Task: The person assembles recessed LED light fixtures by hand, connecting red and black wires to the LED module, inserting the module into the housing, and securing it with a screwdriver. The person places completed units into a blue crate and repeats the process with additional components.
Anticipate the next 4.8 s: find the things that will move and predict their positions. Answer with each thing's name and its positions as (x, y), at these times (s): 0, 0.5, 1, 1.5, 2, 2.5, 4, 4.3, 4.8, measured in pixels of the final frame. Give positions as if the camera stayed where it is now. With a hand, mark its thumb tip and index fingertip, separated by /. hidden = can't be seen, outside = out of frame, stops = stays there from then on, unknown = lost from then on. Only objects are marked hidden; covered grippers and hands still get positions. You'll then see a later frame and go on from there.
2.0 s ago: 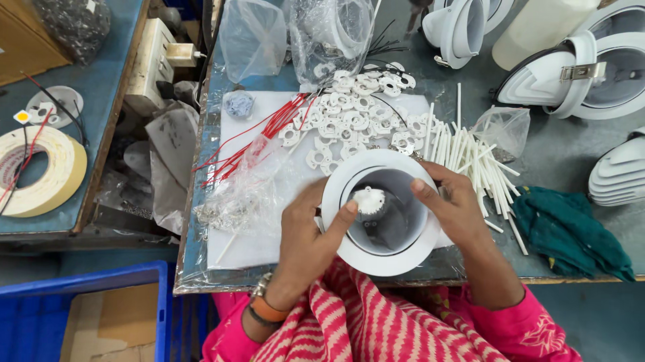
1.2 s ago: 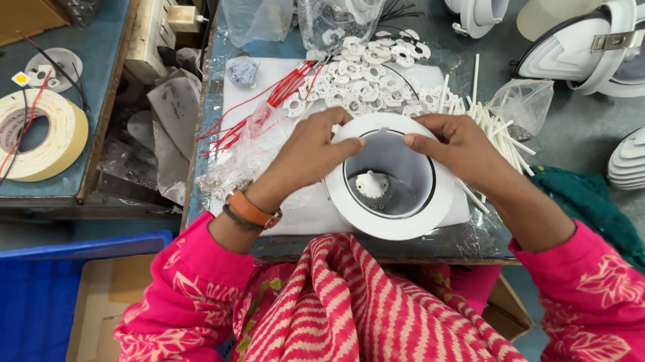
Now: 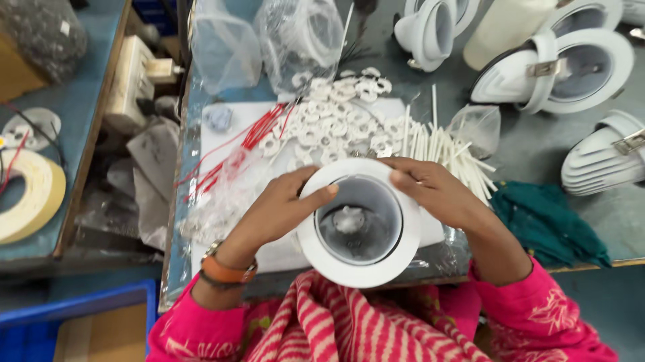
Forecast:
white round light housing: (359, 222) (353, 191) stops
LED chip with red and black wires: hidden hidden hidden hidden (322, 128) (323, 128) (204, 91) stops
white plastic LED holder ring: hidden hidden hidden (360, 112) (325, 127) (325, 127) (202, 92) stops
left hand: (329, 189)/(327, 183) (294, 106)/(290, 106) (286, 96)/(289, 97) (261, 90)/(258, 97) (317, 129)/(317, 132) (318, 127)/(315, 129) (204, 97)/(213, 103) stops
right hand: (399, 171)/(383, 166) (421, 152)/(408, 142) (393, 129)/(389, 118) (352, 120)/(350, 100) (329, 137)/(321, 100) (330, 124)/(326, 106) (245, 93)/(249, 91) (250, 100)/(254, 97) (253, 101)/(256, 97)

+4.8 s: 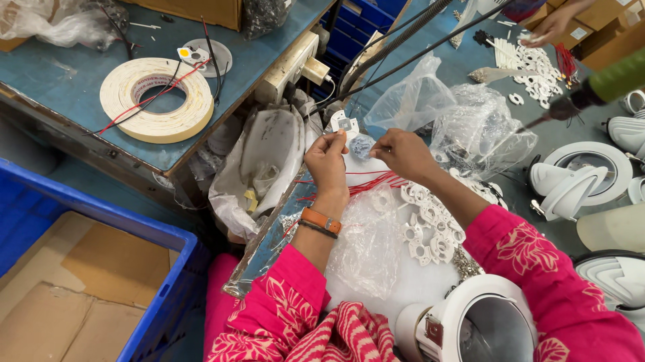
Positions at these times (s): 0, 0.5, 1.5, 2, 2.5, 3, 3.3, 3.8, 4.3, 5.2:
LED chip with red and black wires: (345, 125) (341, 125) (366, 135) (363, 137) (360, 138) (352, 136) (345, 128) (346, 119) outside outside
white plastic LED holder ring: (344, 125) (340, 125) (364, 135) (361, 137) (358, 138) (351, 135) (343, 128) (346, 119) outside outside
left hand: (342, 131)/(345, 137) (339, 132)/(342, 134) (361, 139)/(361, 143) (359, 140)/(360, 141) (357, 140)/(357, 141) (350, 138)/(352, 141) (343, 132)/(346, 136) (341, 129)/(341, 131) outside outside/(460, 361)
right hand: (372, 154)/(375, 152) (381, 149)/(383, 148) (383, 138)/(379, 129) (380, 143)/(375, 133) (380, 144)/(374, 135) (384, 135)/(382, 130) (376, 153)/(378, 152) (436, 190)/(423, 162) outside/(580, 357) outside/(484, 361)

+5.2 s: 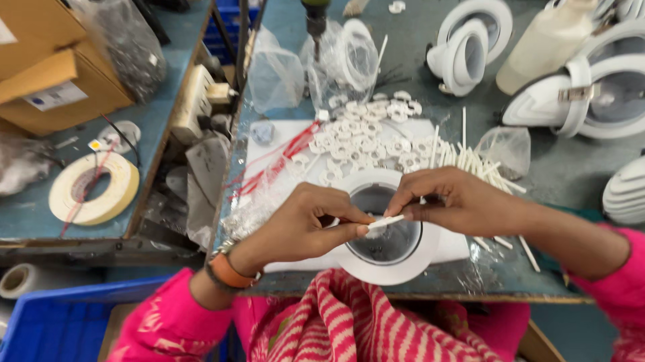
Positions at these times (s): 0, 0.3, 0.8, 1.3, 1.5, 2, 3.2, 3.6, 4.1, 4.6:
LED chip with red and black wires: (385, 222) (380, 232) (374, 230) (369, 229) hidden hidden (373, 232) stops
white plastic LED holder ring: (385, 222) (382, 232) (376, 231) (371, 231) hidden hidden (376, 232) stops
left hand: (362, 233)/(366, 227) (381, 273)/(347, 257) (388, 327)/(338, 271) (386, 321)/(342, 241) (383, 316)/(361, 239) (392, 312)/(370, 239) (407, 321)/(365, 240) (410, 318)/(366, 239) (418, 317)/(371, 236) (417, 314)/(371, 239)
right hand: (407, 221)/(391, 218) (413, 226)/(384, 227) (402, 235)/(406, 231) (398, 242)/(402, 236) (397, 239)/(396, 229) (401, 239)/(400, 230) (511, 235)/(505, 217) (508, 242)/(503, 227) (493, 239)/(486, 222) (475, 242)/(471, 228)

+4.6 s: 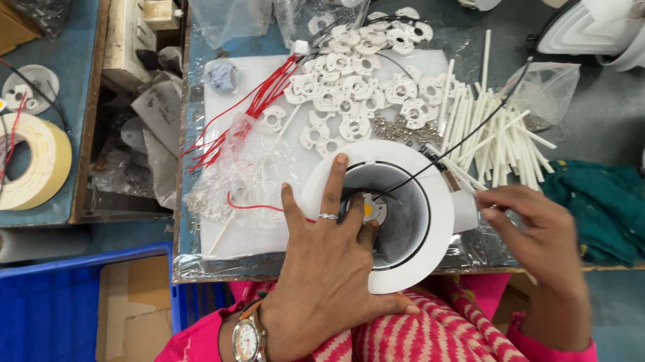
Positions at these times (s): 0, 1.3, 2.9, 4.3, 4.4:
green electric screwdriver: hidden hidden outside (550, 162) (546, 167)
left hand: (417, 312)/(364, 219) (398, 292)/(369, 219) (406, 276)/(364, 227) (420, 290)/(373, 247) (421, 292)/(376, 247)
right hand: (483, 210)/(480, 194) (488, 181)/(493, 183) outside outside/(529, 105) outside/(519, 118)

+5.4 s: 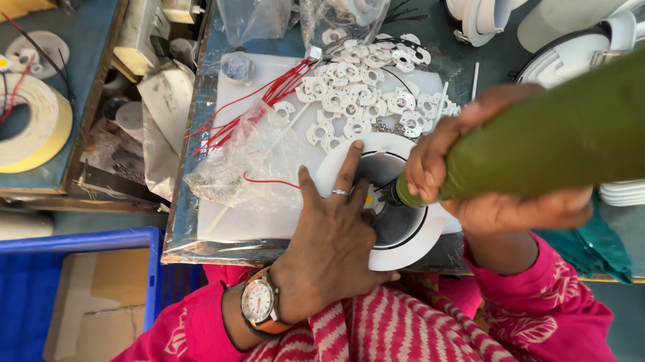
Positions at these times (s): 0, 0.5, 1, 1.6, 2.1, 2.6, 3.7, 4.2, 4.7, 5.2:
green electric screwdriver: (534, 141) (571, 143) (558, 149) (560, 140) (548, 140) (534, 152) (569, 127) (590, 106) (574, 15) (585, 25)
left hand: (393, 282)/(359, 230) (371, 273)/(361, 219) (369, 274)/(358, 219) (370, 271)/(364, 217) (384, 267)/(359, 210) (365, 183)/(420, 137) (357, 190)/(412, 140) (373, 141)/(412, 86) (377, 128)/(378, 127) (385, 143)/(388, 143)
right hand: (596, 202)/(471, 116) outside/(546, 129) (623, 146)/(565, 159) outside/(576, 130) (637, 151)/(560, 126) (592, 145)/(558, 142) outside/(549, 123) outside/(602, 86) outside/(528, 28) outside/(536, 25)

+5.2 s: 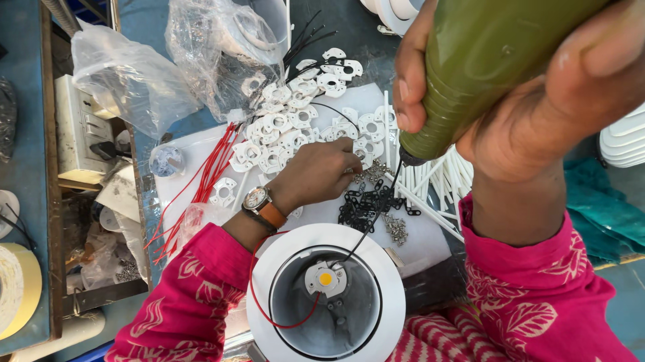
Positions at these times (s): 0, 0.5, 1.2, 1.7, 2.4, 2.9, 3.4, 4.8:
white round light housing: (326, 300) (326, 300) (326, 300) (326, 300) (326, 300) (326, 300) (335, 319) (347, 280)
green electric screwdriver: (489, 60) (505, 68) (521, 139) (442, 292) (464, 276) (413, 243) (391, 284) (395, 97)
left hand: (351, 176)/(355, 173) (356, 185)/(350, 183) (254, 134)/(247, 128) (323, 309)/(314, 285) (334, 300)/(324, 288) (319, 289)/(319, 276) (304, 287)/(280, 238) (328, 250)/(326, 199)
right hand: (593, 76)/(434, 61) (641, 104)/(437, 76) outside/(548, 91) outside/(460, 275) outside/(454, 275) (529, 344)/(357, 191) outside/(305, 244) (411, 140)/(410, 82)

